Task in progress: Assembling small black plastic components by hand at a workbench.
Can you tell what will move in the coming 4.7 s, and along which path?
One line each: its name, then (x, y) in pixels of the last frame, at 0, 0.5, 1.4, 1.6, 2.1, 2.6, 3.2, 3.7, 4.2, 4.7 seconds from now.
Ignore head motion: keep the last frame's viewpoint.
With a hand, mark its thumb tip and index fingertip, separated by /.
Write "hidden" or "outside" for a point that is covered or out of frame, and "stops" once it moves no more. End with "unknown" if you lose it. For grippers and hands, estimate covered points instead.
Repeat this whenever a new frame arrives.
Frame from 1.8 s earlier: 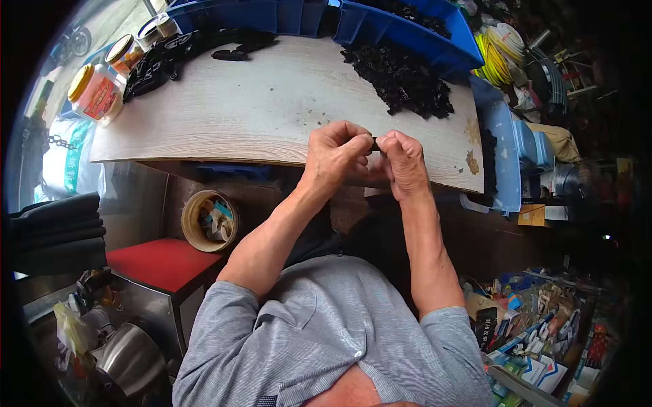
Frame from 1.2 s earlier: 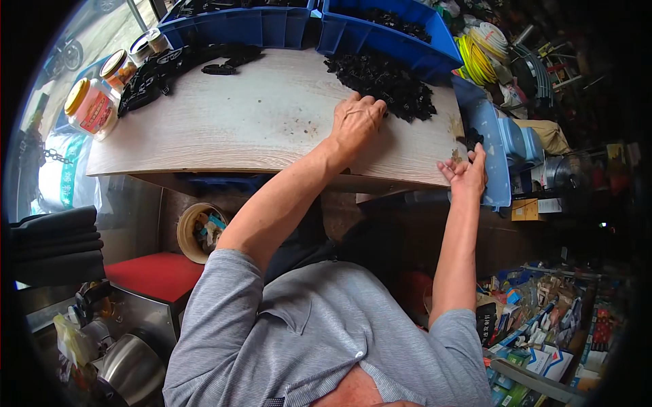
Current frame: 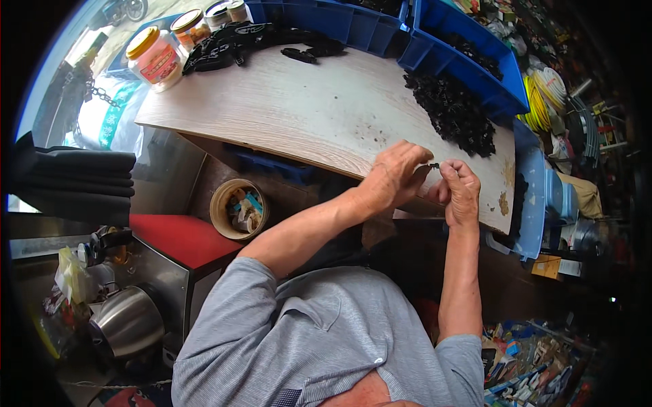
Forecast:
black oblong plastic housing: (300, 55) (294, 57) (365, 105) (369, 105) (376, 104) (350, 108) (433, 169) (430, 167) (434, 168) (442, 172)
left hand: (422, 164)/(427, 155) (297, 58)/(292, 51) (369, 112)/(358, 99) (370, 120)/(365, 103) (369, 121)/(368, 112) (350, 126)/(346, 111) (437, 177)/(435, 167) (437, 163)/(433, 168) (434, 174)/(436, 166) (438, 166)/(435, 168)

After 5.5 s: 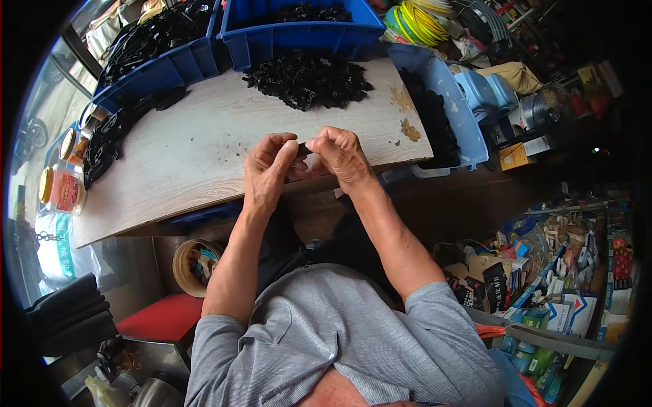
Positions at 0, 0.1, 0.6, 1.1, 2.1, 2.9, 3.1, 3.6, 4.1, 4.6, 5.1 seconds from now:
black oblong plastic housing: hidden hidden hidden hidden hidden hidden hidden hidden (183, 103) (204, 128) (214, 129)
black oblong plastic housing: hidden hidden hidden hidden hidden hidden hidden hidden (181, 97) (201, 122) (210, 119)
left hand: (292, 144)/(297, 141) (291, 144)/(296, 141) (298, 151)/(300, 144) (306, 156)/(306, 149) (271, 310)/(266, 309) (275, 303)/(270, 302) (263, 310)/(257, 309) (170, 157)/(148, 141) (185, 109)/(174, 99) (201, 138)/(201, 120) (210, 142)/(209, 125)
right hand: (312, 139)/(323, 152) (326, 137)/(335, 151) (415, 89)/(407, 97) (398, 119)/(396, 127) (396, 116)/(396, 123) (398, 115)/(397, 121) (395, 111)/(396, 117) (393, 110)/(393, 118) (396, 113)/(396, 122) (379, 113)/(379, 118) (350, 104)/(354, 105)

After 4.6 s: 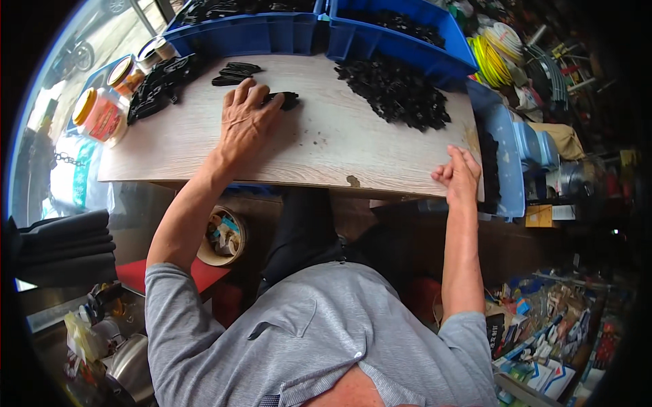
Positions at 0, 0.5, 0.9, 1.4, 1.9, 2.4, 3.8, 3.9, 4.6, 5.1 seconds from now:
black oblong plastic housing: (282, 104) (294, 108) (297, 117) (294, 119) (293, 118) hidden (293, 119) (293, 119) (296, 120) (314, 133)
black oblong plastic housing: (282, 97) (296, 97) (292, 98) (279, 98) stops
small black plastic clip: hidden hidden hidden hidden (416, 124) (407, 125) (375, 144) stops
left hand: (276, 112)/(283, 95) (286, 120)/(291, 103) (294, 120)/(290, 109) (295, 124)/(287, 108) (295, 122)/(285, 106) unknown
right hand: (451, 146)/(449, 151) (427, 129)/(429, 131) (424, 130)/(426, 132) (410, 122)/(414, 122) (405, 121)/(408, 122) (398, 122)/(401, 126) (376, 153)/(379, 149) (375, 153)/(379, 148) (382, 148)/(383, 146) (385, 147)/(384, 143)

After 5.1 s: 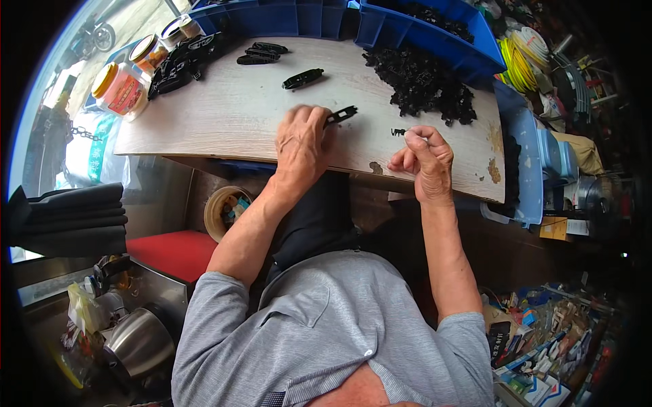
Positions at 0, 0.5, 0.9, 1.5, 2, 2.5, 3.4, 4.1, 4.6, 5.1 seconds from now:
black oblong plastic housing: (338, 116) (388, 144) (396, 144) (393, 138) (392, 141) (404, 143) (393, 144) (395, 145) (389, 138) (413, 144)
left hand: (333, 125)/(331, 112) (395, 149)/(395, 140) (392, 134)/(391, 140) (390, 134)/(388, 137) (389, 136)/(385, 139) (388, 131)/(387, 137) (392, 148)/(393, 141) (391, 134)/(389, 138) (380, 134)/(378, 135) (389, 111)/(385, 110)
right hand: (409, 136)/(408, 132) (409, 143)/(409, 137) (406, 140)/(407, 136) (403, 132)/(399, 146) (400, 136)/(396, 146) (398, 142)/(396, 135) (404, 143)/(403, 137) (402, 145)/(404, 139) (401, 134)/(401, 151) (431, 144)/(433, 162)

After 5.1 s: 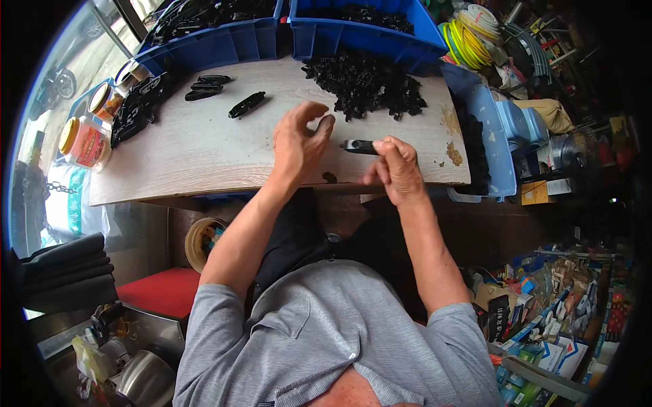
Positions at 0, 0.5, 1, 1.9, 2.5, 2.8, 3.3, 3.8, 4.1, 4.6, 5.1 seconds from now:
black oblong plastic housing: (247, 104) (247, 104) (247, 104) (249, 101) (264, 104) (266, 113) (289, 127) (348, 143) (354, 142) (345, 146) (354, 146)
left hand: (334, 119)/(331, 118) (329, 112)/(332, 106) (349, 130)/(351, 130) (272, 117)/(265, 106) (265, 106)/(258, 106) (265, 109)/(255, 112) (287, 139)/(284, 127) (357, 147)/(359, 139) (352, 135)/(354, 140) (354, 149)/(355, 141) (354, 143)/(355, 142)
right hand: (380, 142)/(386, 160) (455, 100)/(449, 106) (361, 130)/(358, 126) (367, 133)/(368, 134) (372, 130)/(371, 132) (372, 131)/(372, 131) (374, 128)/(371, 127) (372, 135)/(372, 131) stops

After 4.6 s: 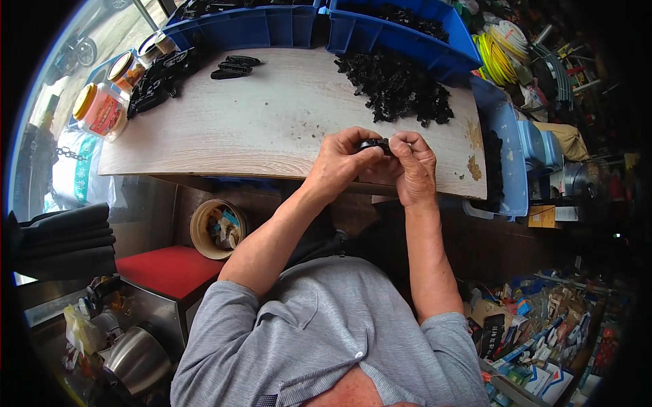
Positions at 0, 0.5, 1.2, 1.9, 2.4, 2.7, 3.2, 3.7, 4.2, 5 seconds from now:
black oblong plastic housing: (373, 146) (381, 147) (376, 145) (380, 147) (429, 136) hidden hidden hidden hidden hidden
black oblong plastic housing: (230, 74) (230, 74) (230, 74) (230, 74) (230, 74) (230, 74) (230, 74) (230, 74) (230, 74) (253, 90)
small black plastic clip: hidden hidden hidden hidden hidden hidden (363, 120) (367, 135) (374, 144) (377, 138)
left hand: (381, 150)/(382, 142) (381, 144)/(382, 142) (382, 152)/(384, 143) (370, 141)/(371, 143) (356, 98)/(351, 85) (357, 98)/(359, 83) (354, 130)/(356, 121) (358, 146)/(363, 140) (285, 103)/(282, 91) (248, 97)/(243, 85)
right hand: (397, 140)/(396, 136) (397, 142)/(398, 138) (400, 142)/(401, 137) (387, 140)/(388, 155) (450, 135)/(444, 149) (484, 130)/(475, 138) (394, 131)/(393, 131) (375, 139)/(375, 132) (384, 139)/(384, 139) (389, 134)/(387, 136)

